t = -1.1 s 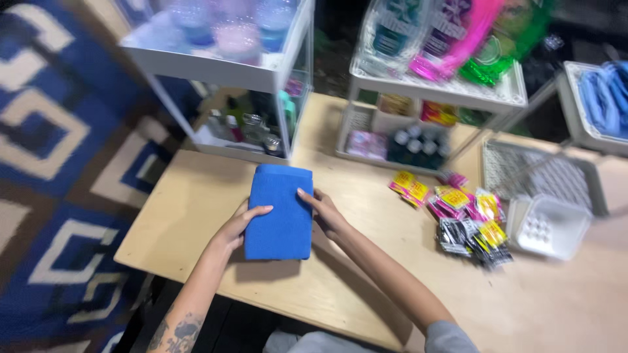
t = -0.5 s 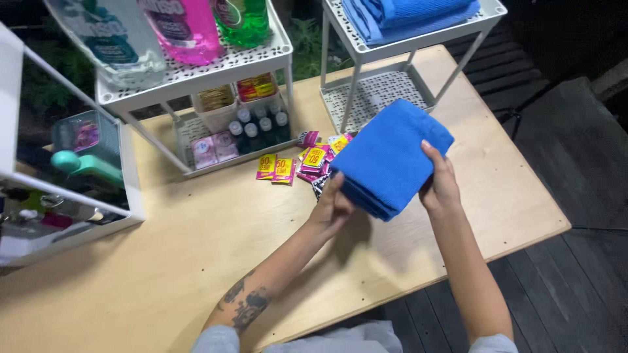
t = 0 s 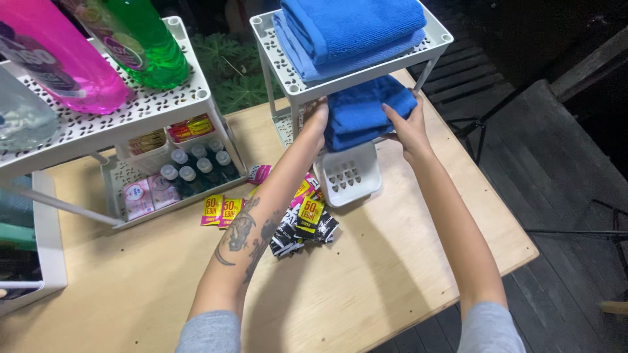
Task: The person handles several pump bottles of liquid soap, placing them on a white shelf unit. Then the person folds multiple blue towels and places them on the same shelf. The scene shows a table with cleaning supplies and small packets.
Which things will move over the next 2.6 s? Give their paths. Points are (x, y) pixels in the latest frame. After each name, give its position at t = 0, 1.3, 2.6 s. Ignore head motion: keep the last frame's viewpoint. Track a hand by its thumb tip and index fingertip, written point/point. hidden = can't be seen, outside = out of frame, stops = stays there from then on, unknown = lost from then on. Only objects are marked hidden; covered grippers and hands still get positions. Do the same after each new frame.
folded blue towel: (367, 113) (345, 116) (301, 139)
small white basket with heart-shaped holes: (348, 175) (348, 175) (205, 251)
left hand: (324, 92)/(323, 91) (339, 105)/(316, 94) (150, 267)/(141, 251)
right hand: (385, 107)/(403, 92) (364, 108)/(359, 95) (212, 247)/(220, 237)

